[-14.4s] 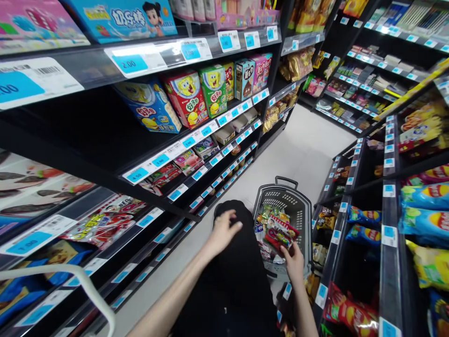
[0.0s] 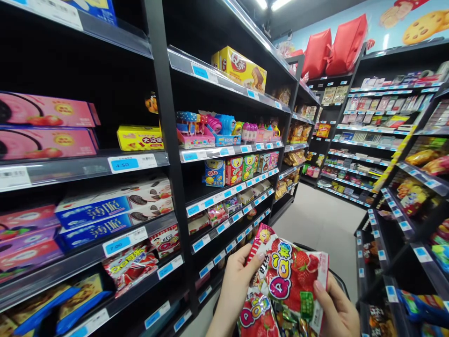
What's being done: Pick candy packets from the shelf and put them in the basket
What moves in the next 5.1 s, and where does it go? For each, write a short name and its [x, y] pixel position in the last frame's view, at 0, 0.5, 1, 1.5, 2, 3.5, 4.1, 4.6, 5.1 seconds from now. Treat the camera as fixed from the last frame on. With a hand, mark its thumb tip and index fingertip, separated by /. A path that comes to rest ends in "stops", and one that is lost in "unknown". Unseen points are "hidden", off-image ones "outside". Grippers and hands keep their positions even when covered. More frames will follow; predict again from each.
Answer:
red strawberry QQ gummy packet: [291, 274] [290, 274] [287, 283] [264, 318] [257, 315] [283, 268] [288, 279] [282, 274] [284, 271]
second red strawberry QQ gummy packet: [257, 316] [257, 316] [257, 316] outside outside [311, 268] hidden hidden hidden
left hand: [268, 252]/[269, 249] [262, 251]/[265, 251] [263, 254]/[264, 262] [258, 281]/[256, 287] [258, 288]/[245, 288] [278, 257]/[281, 251] [280, 266]/[275, 264] [272, 258]/[266, 262] [273, 256]/[270, 259]
right hand: [313, 280]/[308, 287] [319, 285]/[314, 302] [309, 284]/[305, 277] [266, 303]/[264, 302] [259, 308]/[268, 302] [308, 266]/[313, 251] [288, 270]/[292, 256] [278, 272]/[281, 259] [280, 267]/[281, 256]

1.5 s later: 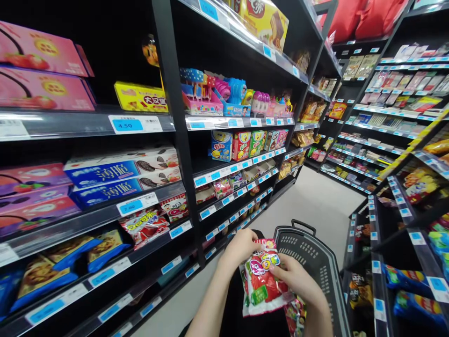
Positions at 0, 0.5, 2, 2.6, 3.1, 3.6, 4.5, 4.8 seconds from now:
red strawberry QQ gummy packet: [265, 276] [257, 273] [287, 238] [290, 247] [284, 243] [285, 241] [303, 311] hidden
second red strawberry QQ gummy packet: [261, 301] [261, 297] [318, 240] hidden hidden hidden hidden hidden
left hand: [261, 247]/[259, 252] [259, 252]/[247, 251] [284, 228]/[286, 223] [284, 236]/[278, 235] [276, 229]/[269, 232] [277, 227]/[272, 230] [276, 249]/[270, 239] [277, 250]/[271, 240]
right hand: [268, 265]/[265, 264] [260, 268]/[268, 264] [312, 239]/[316, 226] [292, 240]/[295, 229] [281, 241]/[282, 231] [283, 237]/[283, 228] [311, 307]/[315, 310] unknown

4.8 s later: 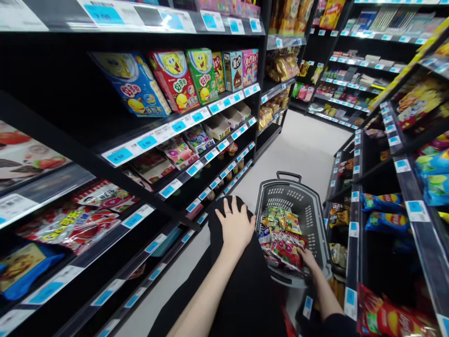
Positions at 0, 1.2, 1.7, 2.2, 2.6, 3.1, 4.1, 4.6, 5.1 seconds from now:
pink peach gummy packet: [180, 153] [180, 153] [176, 155] [231, 210] [239, 220] [253, 229] [266, 252] [264, 260] [285, 230]
left hand: [253, 216]/[246, 206] [169, 145]/[165, 142] [177, 161]/[179, 161] [165, 223]/[164, 214] [143, 260]/[172, 232] [206, 265]/[201, 264] [199, 288]/[187, 295] [159, 322]/[192, 303] [204, 267]/[225, 254]

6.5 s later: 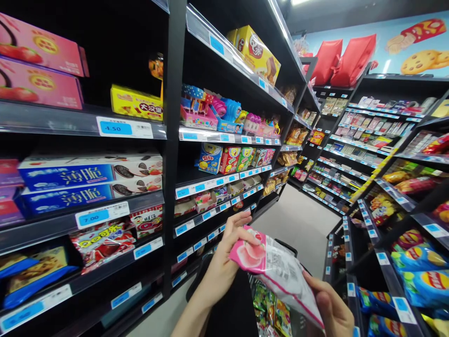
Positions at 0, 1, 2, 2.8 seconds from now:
pink peach gummy packet: [277, 271] [278, 262] [312, 275] [291, 263]
left hand: [253, 242]/[259, 246] [270, 285]/[274, 251] [286, 275]/[283, 281] [266, 244]/[268, 254]
right hand: [318, 292]/[305, 279] [283, 270]/[288, 254] [335, 277]/[338, 281] [302, 279]/[304, 272]

